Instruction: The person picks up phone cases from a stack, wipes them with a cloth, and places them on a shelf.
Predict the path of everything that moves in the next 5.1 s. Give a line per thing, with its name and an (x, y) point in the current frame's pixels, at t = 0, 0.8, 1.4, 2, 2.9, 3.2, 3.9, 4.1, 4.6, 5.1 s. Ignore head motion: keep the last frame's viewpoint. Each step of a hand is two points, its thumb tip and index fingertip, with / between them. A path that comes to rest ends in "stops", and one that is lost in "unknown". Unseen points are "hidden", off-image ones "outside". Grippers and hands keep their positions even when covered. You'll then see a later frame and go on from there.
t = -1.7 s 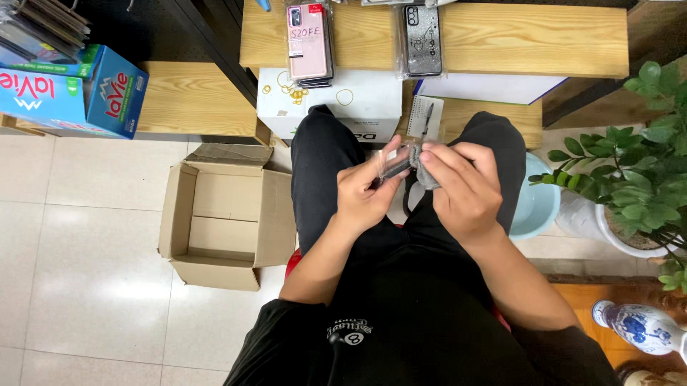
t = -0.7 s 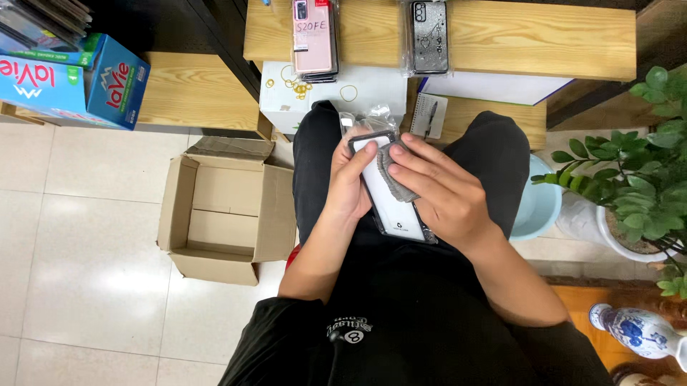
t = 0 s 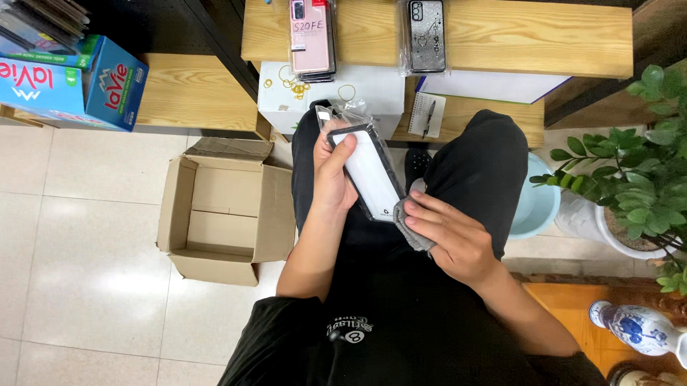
black phone case in plastic wrap: (367, 174) (382, 178) (365, 166) (356, 152) (370, 141) (371, 140) (372, 141) (368, 137) (373, 140) (363, 133)
grey cleaning cloth: (412, 220) (407, 156) (413, 195) (422, 195) (410, 181) (408, 184) (428, 163) (399, 193) (434, 158) (395, 198)
left hand: (353, 134)/(349, 131) (367, 140)/(357, 134) (351, 130)/(340, 124) (316, 123)/(313, 119) (373, 139)/(372, 126) (376, 141)/(374, 129) (381, 140)/(378, 132) (375, 136)/(371, 129) (384, 137)/(378, 133) (373, 130)/(367, 130)
right hand: (416, 223)/(404, 220) (414, 153)/(401, 145) (415, 196)/(404, 182) (434, 187)/(431, 171) (409, 174)/(406, 172) (414, 179)/(403, 177) (432, 160)/(418, 154) (408, 186)/(396, 183) (440, 149)/(431, 146) (399, 192)/(392, 188)

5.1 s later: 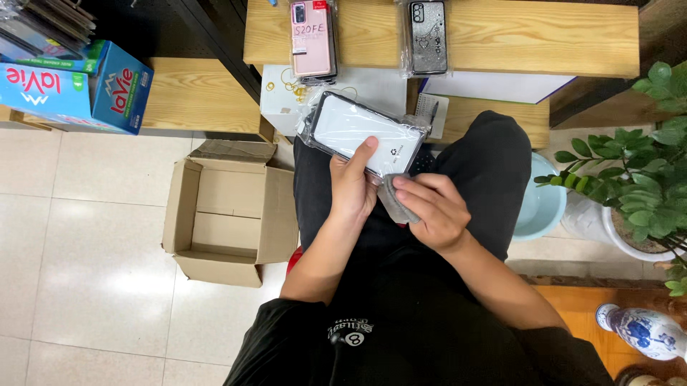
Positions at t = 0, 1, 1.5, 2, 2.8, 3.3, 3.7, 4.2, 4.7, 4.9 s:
black phone case in plastic wrap: (365, 135) (366, 137) (372, 146) (397, 164) (388, 159) (402, 170) (393, 162) (383, 147) (406, 167) (407, 165)
grey cleaning cloth: (396, 200) (393, 205) (399, 226) (465, 161) (408, 202) (432, 169) (414, 180) (405, 218) (438, 151) (446, 137)
left hand: (375, 131)/(369, 132) (376, 133)/(363, 125) (368, 149)/(338, 108) (392, 166)/(360, 109) (383, 159)/(359, 107) (397, 171)/(379, 111) (388, 158)/(368, 107) (380, 149)/(357, 104) (404, 168)/(381, 111) (404, 169)/(377, 110)
right hand: (401, 194)/(393, 191) (404, 198)/(390, 196) (406, 216)/(403, 210) (471, 151)/(476, 140) (404, 196)/(392, 194) (422, 159)/(413, 157) (411, 171)/(401, 171) (419, 225)/(397, 218) (434, 137)/(426, 138) (442, 117)/(437, 120)

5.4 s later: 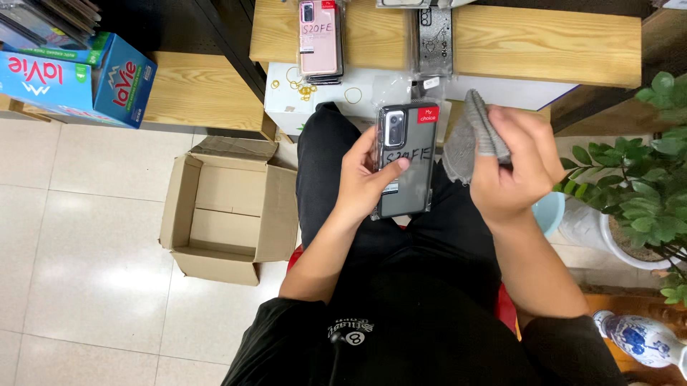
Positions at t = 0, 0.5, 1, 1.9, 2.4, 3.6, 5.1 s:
black phone case in plastic wrap: (406, 160) (405, 164) (400, 160) (379, 134) (408, 86) (436, 33) (436, 33)
grey cleaning cloth: (471, 137) (395, 124) (384, 162) (442, 172) (475, 83) (435, 72) (455, 79)
pink phone case in plastic wrap: (319, 36) (319, 36) (319, 36) (319, 36) (319, 36) (319, 36) (394, 74)
left hand: (408, 159)/(394, 122) (382, 160)/(400, 135) (350, 140)/(397, 131) (361, 123)/(371, 110) (395, 75)/(385, 66) (433, 63)/(427, 62) (389, 94)/(379, 80)
right hand: (487, 118)/(491, 111) (397, 152)/(391, 116) (392, 180)/(373, 163) (456, 157)/(452, 138) (492, 68)/(489, 62) (442, 64)/(442, 57) (452, 77)/(461, 62)

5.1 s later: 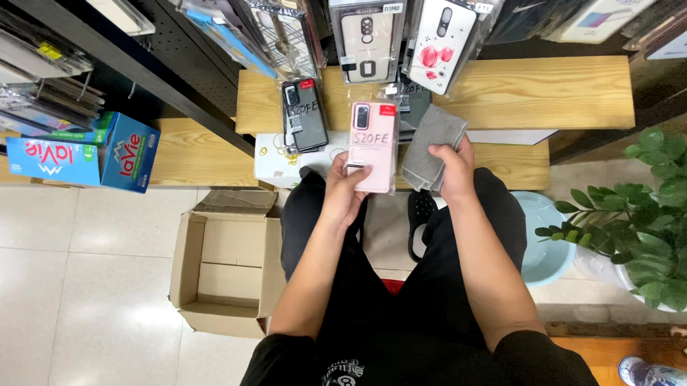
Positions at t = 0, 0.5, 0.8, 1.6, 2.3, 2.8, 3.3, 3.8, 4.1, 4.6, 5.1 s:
grey cleaning cloth: (433, 147) (418, 154) (427, 162) (378, 173) (371, 233) (402, 147) (382, 184) (377, 206) (378, 216) (375, 230) (378, 256)
pink phone case in plastic wrap: (371, 147) (387, 164) (377, 167) (389, 182) (377, 174) (396, 188) (387, 188) (384, 183) (385, 182) (380, 179) (375, 174)
left hand: (368, 166)/(358, 151) (369, 154)/(394, 147) (345, 150)/(388, 148) (370, 168)/(399, 176) (349, 154)/(393, 150) (377, 164)/(408, 167) (369, 162)/(398, 166) (355, 159)/(393, 165) (361, 158)/(403, 162) (360, 159)/(399, 153) (350, 155)/(389, 146)
right hand: (429, 146)/(437, 130) (412, 165)/(415, 154) (426, 156)/(430, 152) (366, 190)/(361, 168) (372, 238)/(350, 232) (405, 158)/(395, 141) (370, 196)/(356, 182) (362, 218)/(350, 205) (362, 227)/(351, 215) (365, 242)/(352, 231) (389, 258)/(378, 238)

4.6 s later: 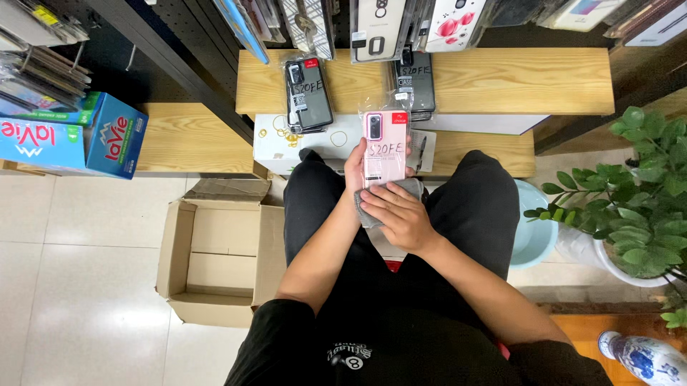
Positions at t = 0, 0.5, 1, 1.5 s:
grey cleaning cloth: (382, 203) (384, 228) (459, 196) (400, 209)
pink phone case in plastic wrap: (384, 157) (380, 150) (397, 195) (412, 193)
left hand: (364, 137)/(402, 132) (356, 132)/(393, 124) (402, 192)/(404, 150) (407, 204)/(413, 200)
right hand: (372, 214)/(360, 204) (395, 230)/(383, 212) (466, 194)/(469, 173) (405, 209)/(394, 201)

